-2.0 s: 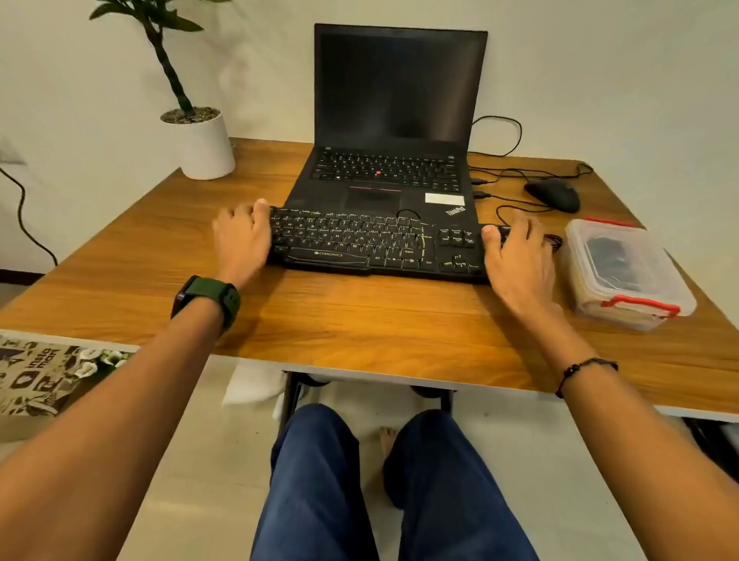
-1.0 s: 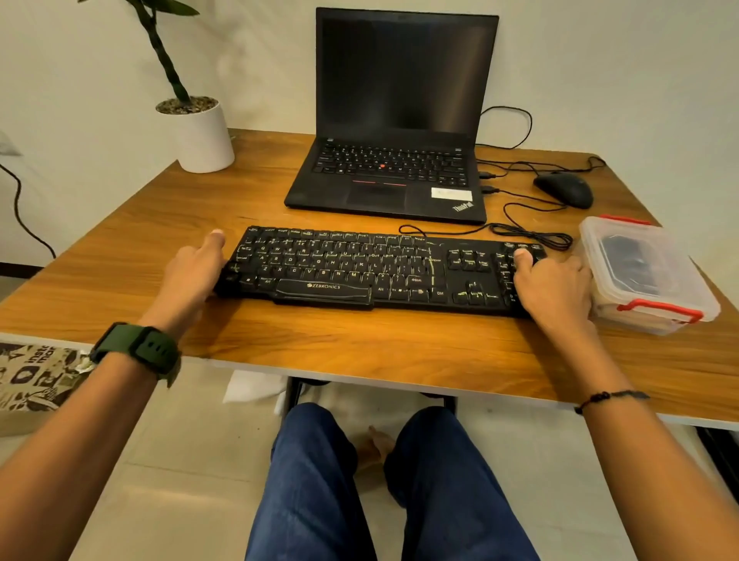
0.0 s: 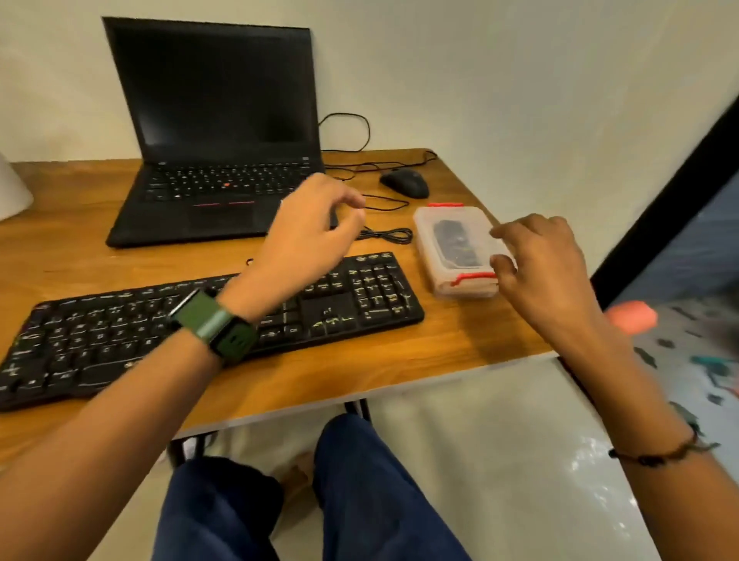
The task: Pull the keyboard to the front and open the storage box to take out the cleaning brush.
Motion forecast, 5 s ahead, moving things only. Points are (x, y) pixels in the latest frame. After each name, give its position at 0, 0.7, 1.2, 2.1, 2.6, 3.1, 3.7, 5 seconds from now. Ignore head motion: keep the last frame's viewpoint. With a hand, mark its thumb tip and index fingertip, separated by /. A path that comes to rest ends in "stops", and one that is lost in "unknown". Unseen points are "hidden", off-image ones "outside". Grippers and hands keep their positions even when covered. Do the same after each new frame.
clear plastic box lid: (461, 241) (467, 241) (471, 237) (473, 245) (461, 242) (484, 223) (526, 260) (526, 267)
left hand: (361, 204)/(368, 196) (467, 256)/(473, 254) (496, 274)/(474, 253) (490, 273)/(465, 220) (486, 291)/(413, 206) (471, 291)/(425, 209) (457, 288)/(444, 266) (455, 282)/(444, 264)
right hand: (498, 250)/(495, 224) (481, 302)/(480, 288) (473, 187)/(463, 190) (429, 189)/(464, 201) unknown

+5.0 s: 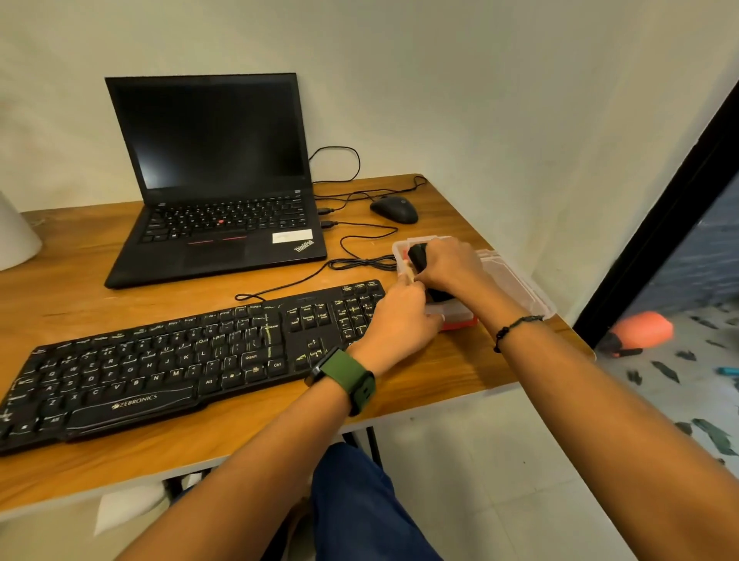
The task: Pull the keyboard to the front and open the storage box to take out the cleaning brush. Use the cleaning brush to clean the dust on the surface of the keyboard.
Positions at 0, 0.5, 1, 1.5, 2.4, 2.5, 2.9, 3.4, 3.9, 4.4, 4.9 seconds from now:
black external keyboard: (208, 359) (208, 359) (208, 359) (208, 359) (208, 359) (208, 359) (208, 359) (208, 359) (223, 349) stops
black cleaning brush: (427, 271) (332, 234) (152, 314) (123, 320) (115, 314) (114, 313) (124, 307) (49, 296) outside outside outside
left hand: (438, 309)/(427, 290) (334, 240)/(353, 244) (223, 286)/(245, 279) (221, 289)/(241, 278) (219, 291)/(239, 279) (217, 293)/(240, 283) (189, 292)/(198, 291) (123, 307)/(128, 302) (63, 436)/outside stops
right hand: (410, 268)/(425, 259) (326, 252)/(346, 215) (226, 295)/(220, 270) (211, 275)/(218, 273) (215, 280)/(217, 268) (210, 276)/(214, 269) (231, 314)/(246, 264) (162, 281)/(182, 255) outside (30, 301)/outside (15, 302)/outside

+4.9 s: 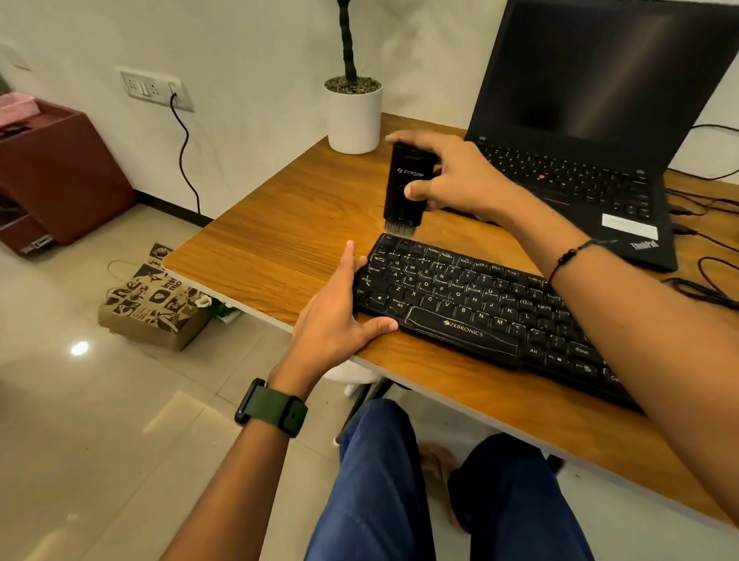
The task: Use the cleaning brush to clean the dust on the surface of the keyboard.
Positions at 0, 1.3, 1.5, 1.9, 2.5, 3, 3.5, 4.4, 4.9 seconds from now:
black external keyboard: (531, 318) (543, 323) stops
black cleaning brush: (408, 189) (464, 216) (446, 201) (481, 218) (512, 221) (509, 228) (457, 215) (553, 231) (424, 209)
left hand: (402, 320)/(350, 232) (405, 321)/(367, 240) (404, 320)/(367, 240) (403, 322)/(370, 240) (409, 326)/(374, 224) (401, 325)/(375, 231) stops
right hand: (410, 194)/(387, 136) (465, 221)/(437, 167) (448, 208)/(425, 147) (483, 219)/(456, 164) (511, 224)/(483, 168) (512, 232)/(486, 174) (461, 221)/(437, 164) (554, 237)/(541, 170) (423, 213)/(409, 156)

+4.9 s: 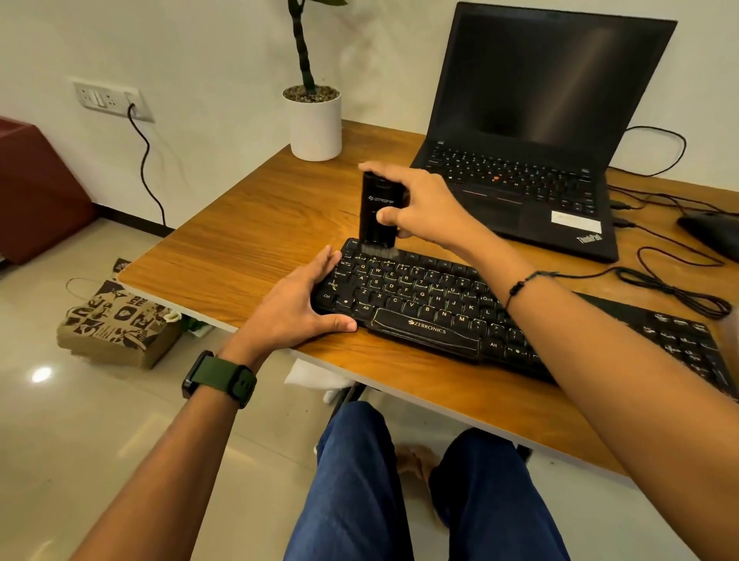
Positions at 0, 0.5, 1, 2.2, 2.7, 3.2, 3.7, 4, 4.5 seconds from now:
black cleaning brush: (380, 213) (427, 221) (516, 235) (567, 253) (546, 250) (603, 261) (631, 267) (614, 265) (663, 276)
right hand: (380, 216)/(363, 162) (430, 227)/(410, 170) (517, 239)/(505, 176) (569, 255)/(551, 194) (550, 255)/(536, 193) (605, 267)/(588, 201) (636, 275)/(623, 205) (617, 273)/(607, 203) (667, 277)/(635, 217)

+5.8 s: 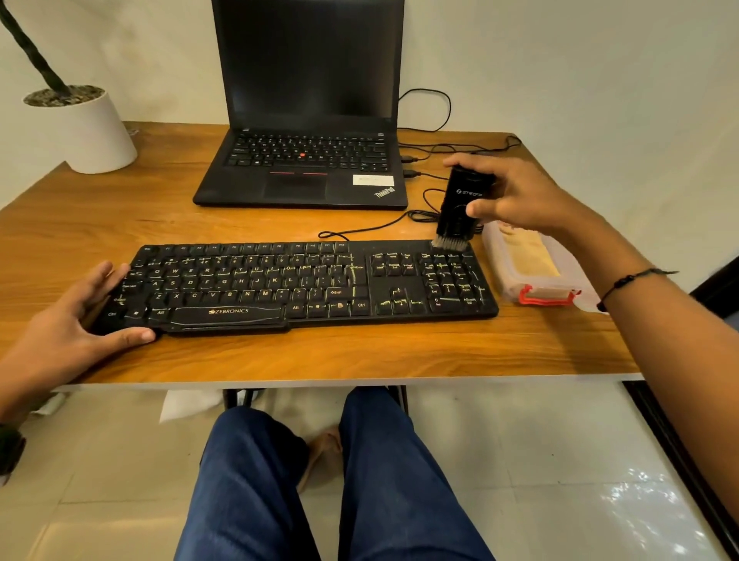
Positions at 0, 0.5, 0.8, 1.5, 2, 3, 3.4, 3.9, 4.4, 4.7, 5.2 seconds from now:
black cleaning brush: (463, 206) (462, 207) (463, 194) (455, 204) (460, 209) (431, 221) (458, 218) (449, 220) (454, 219) (439, 216) (441, 224)
left hand: (148, 334)/(112, 254) (146, 333)/(118, 262) (146, 333)/(118, 262) (155, 304)/(131, 249) (334, 274)/(313, 230) (390, 319)/(370, 286) stops
right hand: (466, 213)/(442, 160) (469, 213)/(441, 162) (470, 204)/(447, 147) (460, 210)/(434, 156) (463, 215)/(440, 161) (438, 227)/(405, 172) (464, 222)/(426, 176) (453, 227)/(423, 175) (457, 221)/(433, 164) (431, 227)/(419, 171) (437, 237)/(418, 186)

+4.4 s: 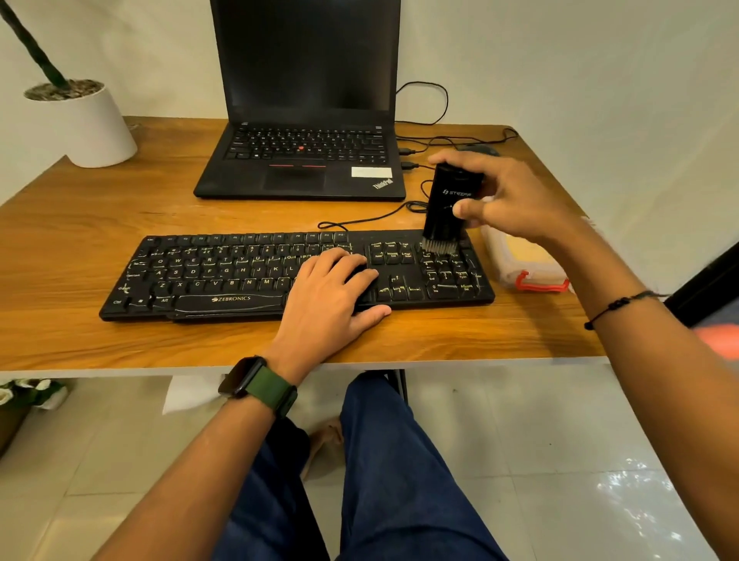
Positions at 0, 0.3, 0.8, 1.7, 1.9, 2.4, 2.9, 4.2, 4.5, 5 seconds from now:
black cleaning brush: (450, 207) (436, 204) (438, 212) (446, 234) (450, 204) (459, 230) (441, 213) (468, 246) (450, 242) (463, 206)
right hand: (454, 209)/(430, 153) (429, 215)/(416, 160) (434, 225)/(415, 174) (447, 239)/(426, 190) (447, 215)/(438, 162) (458, 238)/(439, 186) (437, 225)/(428, 174) (463, 257)/(441, 207) (451, 253)/(426, 200) (451, 208)/(464, 152)

